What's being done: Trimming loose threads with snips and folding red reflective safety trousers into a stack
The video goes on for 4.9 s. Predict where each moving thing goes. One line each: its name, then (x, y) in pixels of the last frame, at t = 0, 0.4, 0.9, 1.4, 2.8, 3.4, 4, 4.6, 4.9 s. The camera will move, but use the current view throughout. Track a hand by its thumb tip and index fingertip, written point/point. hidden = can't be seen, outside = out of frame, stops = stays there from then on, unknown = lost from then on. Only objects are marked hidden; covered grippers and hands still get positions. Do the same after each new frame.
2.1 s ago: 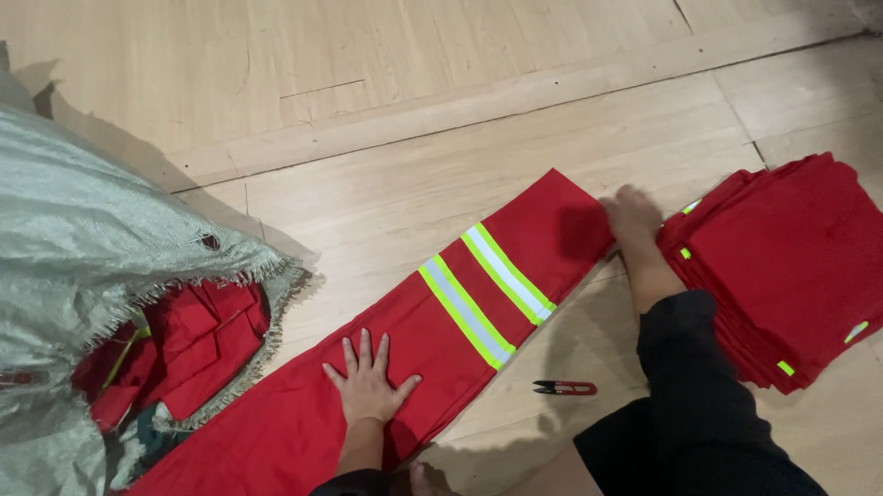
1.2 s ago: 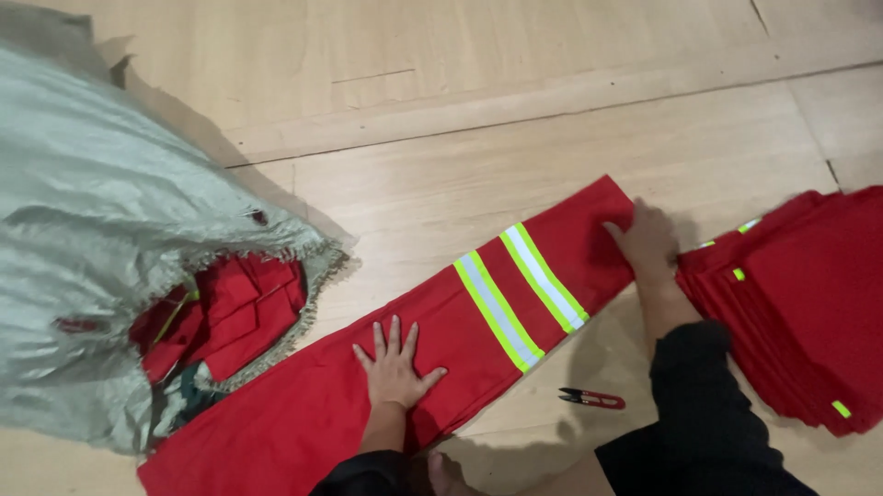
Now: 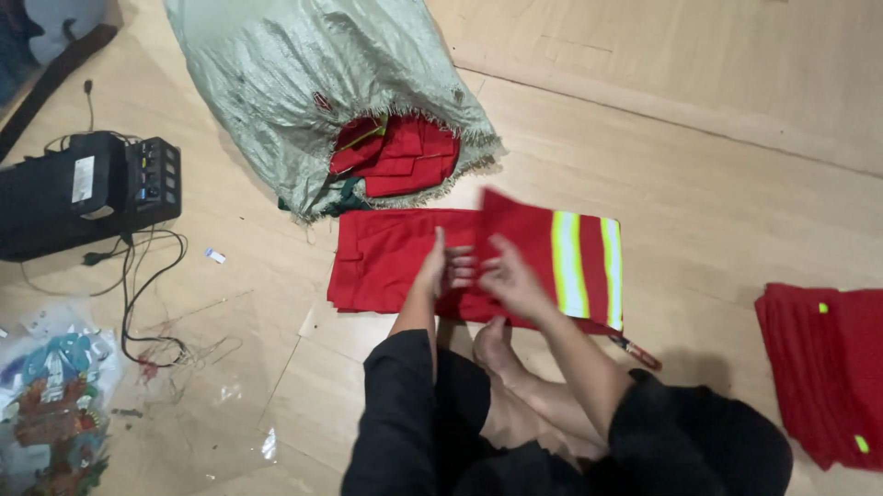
red reflective safety trousers: (476, 265) (475, 269) (462, 261) (467, 260) (481, 262) (521, 249) (478, 246) (505, 256) (556, 262)
left hand: (446, 227)/(466, 250) (467, 269)/(452, 255) (412, 271)/(399, 259) (417, 276)/(412, 268) (522, 234)/(497, 212) (560, 228)/(532, 203) (541, 369)/(473, 339) (533, 301)/(537, 312) (524, 305)/(520, 314)
right hand: (486, 278)/(501, 239) (568, 328)/(597, 296) (576, 304)/(605, 290) (590, 292)/(605, 286) (603, 283)/(611, 283) (613, 286)/(620, 281) (501, 293)/(506, 276) (563, 280)/(581, 282) (589, 283)/(606, 291)

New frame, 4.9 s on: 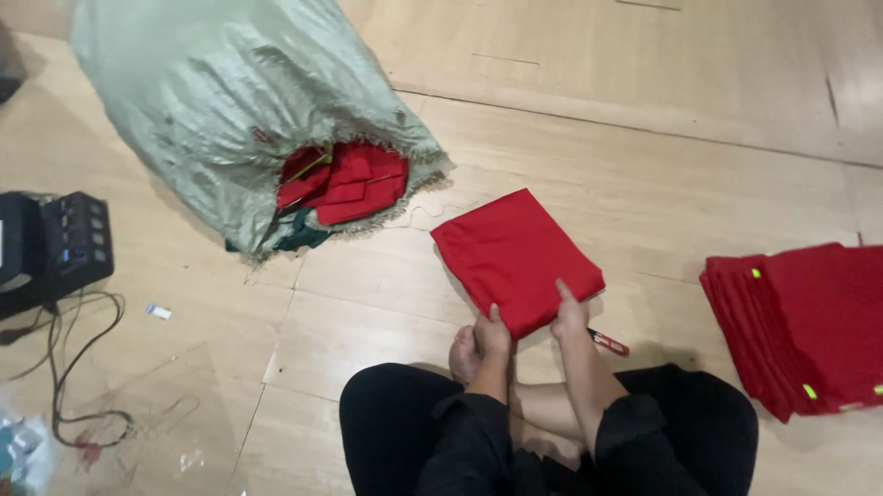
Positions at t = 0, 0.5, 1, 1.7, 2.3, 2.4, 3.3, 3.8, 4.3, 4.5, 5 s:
red reflective safety trousers: (519, 259) (522, 258) (515, 267) (513, 236) (498, 247) (498, 248) (496, 273) (512, 286) stops
left hand: (494, 305)/(492, 316) (518, 292)/(492, 270) (487, 250)/(452, 247) (451, 268)/(465, 255) (461, 281)/(443, 285) (466, 282)/(446, 286) (469, 339)/(453, 332) (451, 292)/(446, 300) (449, 267)/(442, 267) (469, 268)/(456, 281) (471, 316)/(456, 309)
right hand: (552, 274)/(569, 280) (527, 277)/(534, 255) (535, 230)/(566, 216) (579, 265)/(571, 246) (565, 269)/(562, 279) (561, 276)/(561, 281) (548, 322)/(560, 311) (537, 297)/(546, 274) (509, 306)/(518, 271) (501, 310)/(507, 280) (505, 322)/(509, 284)

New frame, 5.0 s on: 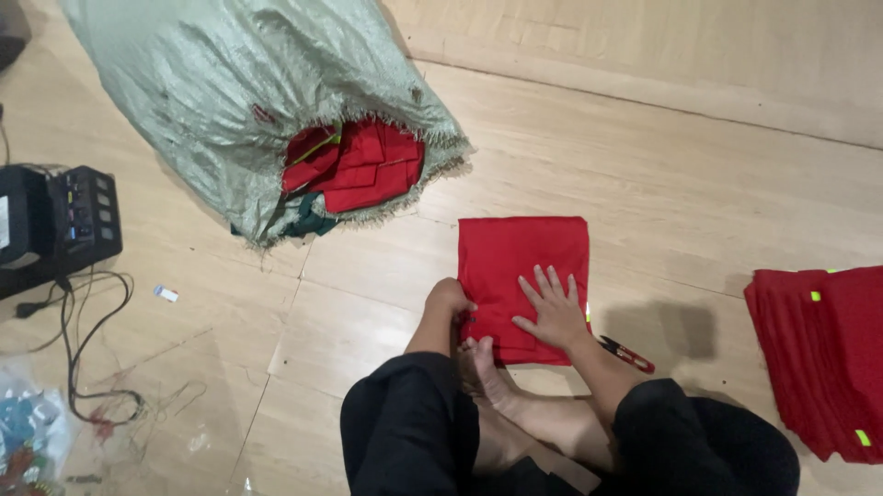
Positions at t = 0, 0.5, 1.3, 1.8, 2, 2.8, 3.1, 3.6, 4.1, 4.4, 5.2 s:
red reflective safety trousers: (524, 287) (520, 290) (507, 247) (500, 243) (500, 243) (502, 236) (508, 228) (516, 231) outside (876, 317) (867, 315)
left hand: (477, 310)/(462, 300) (495, 255)/(488, 228) (482, 228)/(454, 209) (517, 283)/(463, 243) (512, 298)/(451, 254) (512, 307)/(487, 307) (523, 293)/(501, 290) (563, 305)/(556, 313) (529, 330)/(517, 318) stops
right hand: (512, 320)/(520, 279) (483, 271)/(492, 239) (510, 274)/(522, 246) (568, 248)/(591, 237) (566, 253)/(598, 239) (563, 285)/(561, 288) (562, 286)/(562, 290) (571, 272)/(587, 260) outside (867, 324)/(851, 320) (755, 340)/(832, 325)

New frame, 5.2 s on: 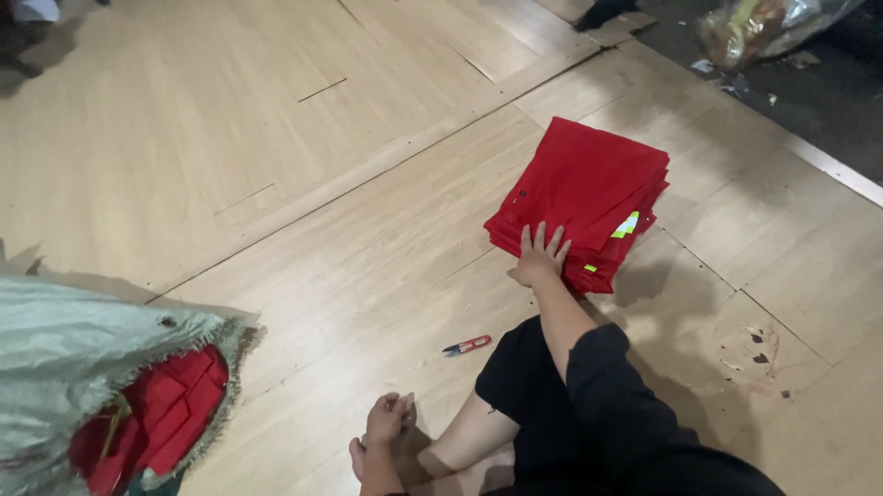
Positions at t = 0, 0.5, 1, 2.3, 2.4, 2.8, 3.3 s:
red reflective safety trousers: (582, 190) (575, 209) stops
red reflective safety trousers: (186, 424) (186, 424) (186, 424) (213, 413) (224, 403) (263, 352) (279, 400)
left hand: (404, 398)/(399, 395) (360, 402)/(347, 399) (271, 449)/(248, 449) (243, 395)/(248, 395) (266, 391)/(269, 392) (337, 376)/(342, 370) (376, 411)/(376, 400)
right hand: (507, 270)/(527, 226) (472, 350)/(476, 336) (474, 333)/(471, 317) (475, 332)/(461, 294) (474, 329)/(458, 294) (456, 347)/(457, 325) (472, 354)/(465, 345)

